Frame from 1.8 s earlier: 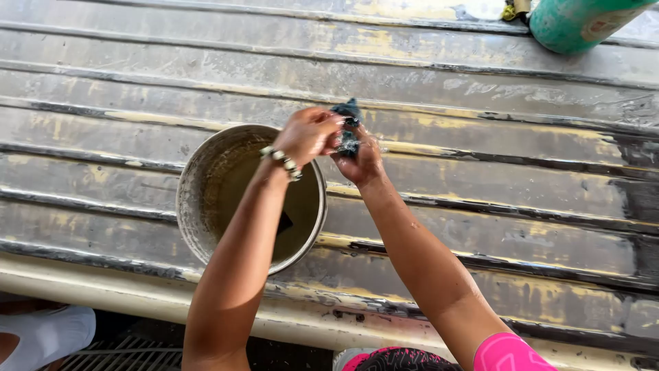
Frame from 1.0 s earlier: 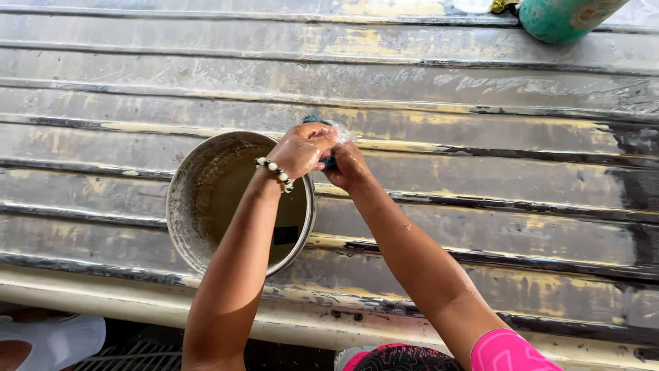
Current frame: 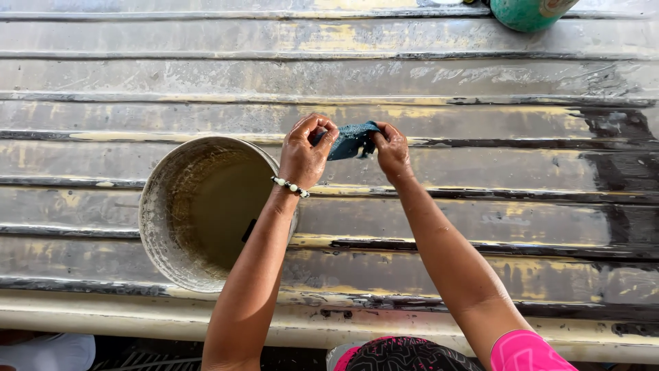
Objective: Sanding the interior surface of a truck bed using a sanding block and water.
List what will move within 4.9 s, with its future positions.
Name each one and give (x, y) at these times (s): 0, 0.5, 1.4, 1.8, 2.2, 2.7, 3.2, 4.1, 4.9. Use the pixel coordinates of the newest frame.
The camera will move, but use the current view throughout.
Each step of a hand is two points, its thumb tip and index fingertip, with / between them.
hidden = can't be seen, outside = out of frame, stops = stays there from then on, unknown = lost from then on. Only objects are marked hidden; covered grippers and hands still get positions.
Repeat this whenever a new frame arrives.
blue cloth rag: (350, 140) (328, 163) (319, 145) (315, 118) (328, 120) (328, 146) (324, 160) (351, 156) (378, 146)
black sanding block: (249, 231) (249, 231) (249, 231) (249, 231) (249, 231) (246, 176) (282, 130) hidden hidden
left hand: (339, 132)/(331, 134) (263, 154)/(261, 158) (306, 145)/(299, 140) (318, 117)/(332, 117) (310, 117)/(324, 119) (259, 174)/(238, 154) (300, 139)/(295, 154) (341, 182)/(325, 169) (402, 181)/(399, 168)
right hand: (370, 134)/(364, 130) (354, 134)/(323, 140) (317, 121)/(316, 126) (300, 101)/(317, 126) (327, 114)/(323, 101) (325, 142)/(319, 119) (326, 145)/(318, 134) (341, 174)/(338, 154) (380, 158)/(368, 139)

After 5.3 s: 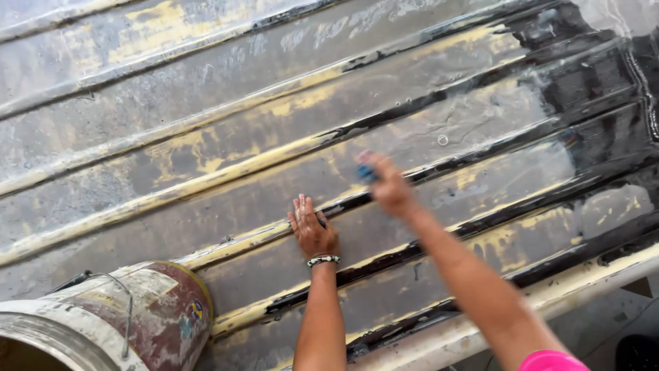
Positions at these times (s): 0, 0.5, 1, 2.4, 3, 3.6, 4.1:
blue cloth rag: (367, 173) (436, 162) (455, 155) (376, 118) (386, 96) (462, 49) (373, 108)
black sanding block: (321, 221) (323, 223) (322, 223) (318, 218) (330, 164) hidden hidden
left hand: (319, 214)/(310, 199) (317, 214)/(312, 201) (317, 216)/(311, 201) (313, 212)/(299, 196) (328, 161)/(308, 143) (333, 148)/(328, 130) (364, 119)/(349, 100)
right hand: (376, 179)/(360, 158) (444, 167)/(435, 148) (453, 164)/(458, 141) (380, 133)/(372, 116) (387, 104)/(380, 84) (457, 58)/(462, 39) (376, 102)/(369, 83)

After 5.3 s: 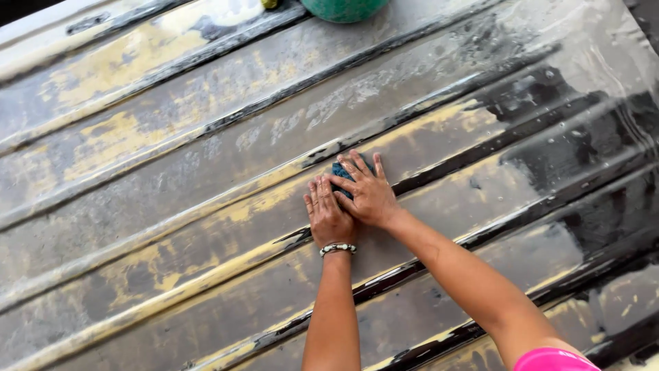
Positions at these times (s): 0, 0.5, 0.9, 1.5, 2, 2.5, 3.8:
blue cloth rag: (348, 175) (463, 100) (444, 140) (380, 256) (411, 191) (359, 231) (482, 171)
black sanding block: hidden hidden hidden (348, 201) (342, 237) (336, 271) (332, 304)
left hand: (339, 196)/(324, 178) (338, 200)/(324, 181) (339, 200)/(325, 180) (345, 197)/(339, 179) (409, 188)/(426, 196) (335, 280)/(334, 265) (328, 302)/(311, 283)
right hand: (336, 197)/(330, 176) (477, 98)/(464, 88) (458, 138)/(454, 117) (393, 268)/(386, 251) (418, 241)/(407, 245) (359, 281)/(352, 250) (496, 188)/(488, 170)

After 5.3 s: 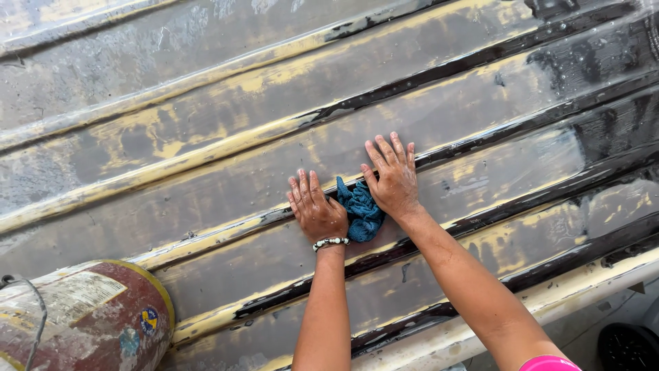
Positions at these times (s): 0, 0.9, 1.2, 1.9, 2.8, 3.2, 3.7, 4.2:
blue cloth rag: (359, 210) (359, 210) (359, 210) (359, 210) (194, 262) (115, 333) outside outside
left hand: (323, 197)/(310, 171) (323, 194)/(315, 170) (324, 195)/(315, 174) (344, 189)/(324, 166) outside (168, 293)/(171, 288) (164, 301)/(155, 279) outside
right hand: (363, 168)/(368, 143) (336, 177)/(325, 156) (338, 179)/(331, 158) (340, 197)/(338, 174) outside outside outside outside

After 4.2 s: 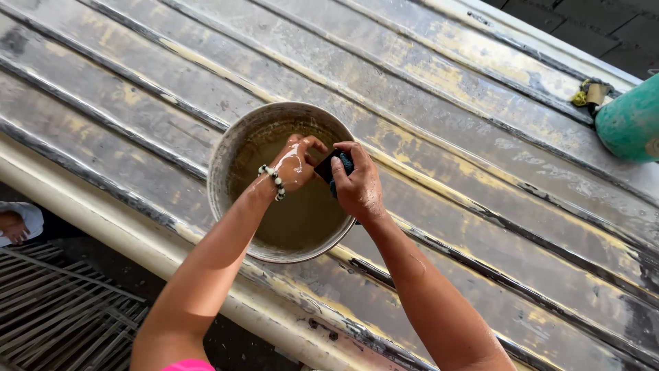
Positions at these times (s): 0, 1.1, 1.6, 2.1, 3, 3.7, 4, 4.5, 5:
blue cloth rag: (343, 170) (410, 267) stops
black sanding block: (328, 167) (446, 258) (466, 249) (455, 249) (479, 249) (473, 253) (462, 258) (472, 249) (471, 247)
yellow-brown sandpaper piece: hidden (449, 238) (456, 241) (442, 238) (444, 237) (453, 231) (461, 234) (464, 235) (460, 229)
left hand: (316, 170)/(324, 152) (437, 229)/(440, 215) (459, 249)/(452, 228) (442, 231)/(451, 221) (444, 228)/(441, 229) (448, 232)/(450, 224) (448, 233)/(457, 227) (459, 238)/(462, 233) (454, 231)/(458, 228)
right hand: (336, 159)/(338, 146) (451, 256)/(454, 248) (463, 254)/(467, 244) (457, 260)/(460, 245) (481, 255)/(483, 245) (475, 256)/(479, 248) (468, 263)/(458, 249) (481, 254)/(482, 245) (484, 255)/(494, 242)

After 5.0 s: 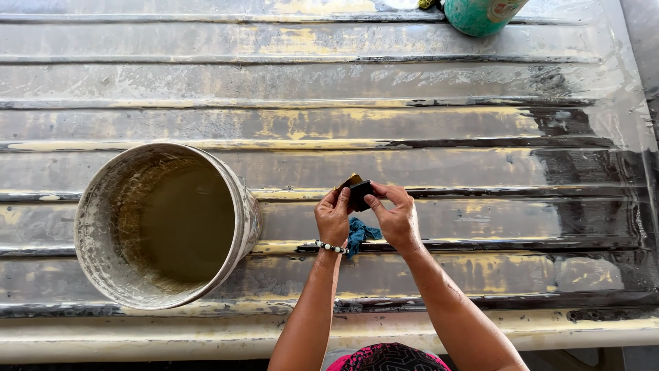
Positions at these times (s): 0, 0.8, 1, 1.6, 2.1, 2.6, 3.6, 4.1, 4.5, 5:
black sanding block: (360, 196) (361, 192) (357, 192) (365, 188) (370, 195) (379, 200) (387, 191) (387, 194) (402, 167) (389, 165)
yellow-brown sandpaper piece: (350, 184) (355, 184) (352, 184) (359, 183) (365, 190) (377, 194) (384, 187) (383, 189) (400, 166) (387, 164)
left hand: (345, 189)/(350, 184) (354, 198)/(357, 187) (351, 200)/(353, 187) (356, 200)/(360, 186) (364, 199)/(366, 195) (372, 197)/(373, 195) (382, 193)/(379, 187) (381, 198)/(377, 198) (363, 174)/(356, 159) (365, 174)/(358, 158)
right hand: (366, 197)/(369, 181) (365, 193)/(370, 180) (357, 203)/(367, 181) (366, 198)/(372, 185) (375, 204)/(379, 194) (383, 205)/(383, 203) (394, 190)/(394, 181) (382, 196)/(390, 187) (401, 174)/(403, 162) (387, 175)/(388, 163)

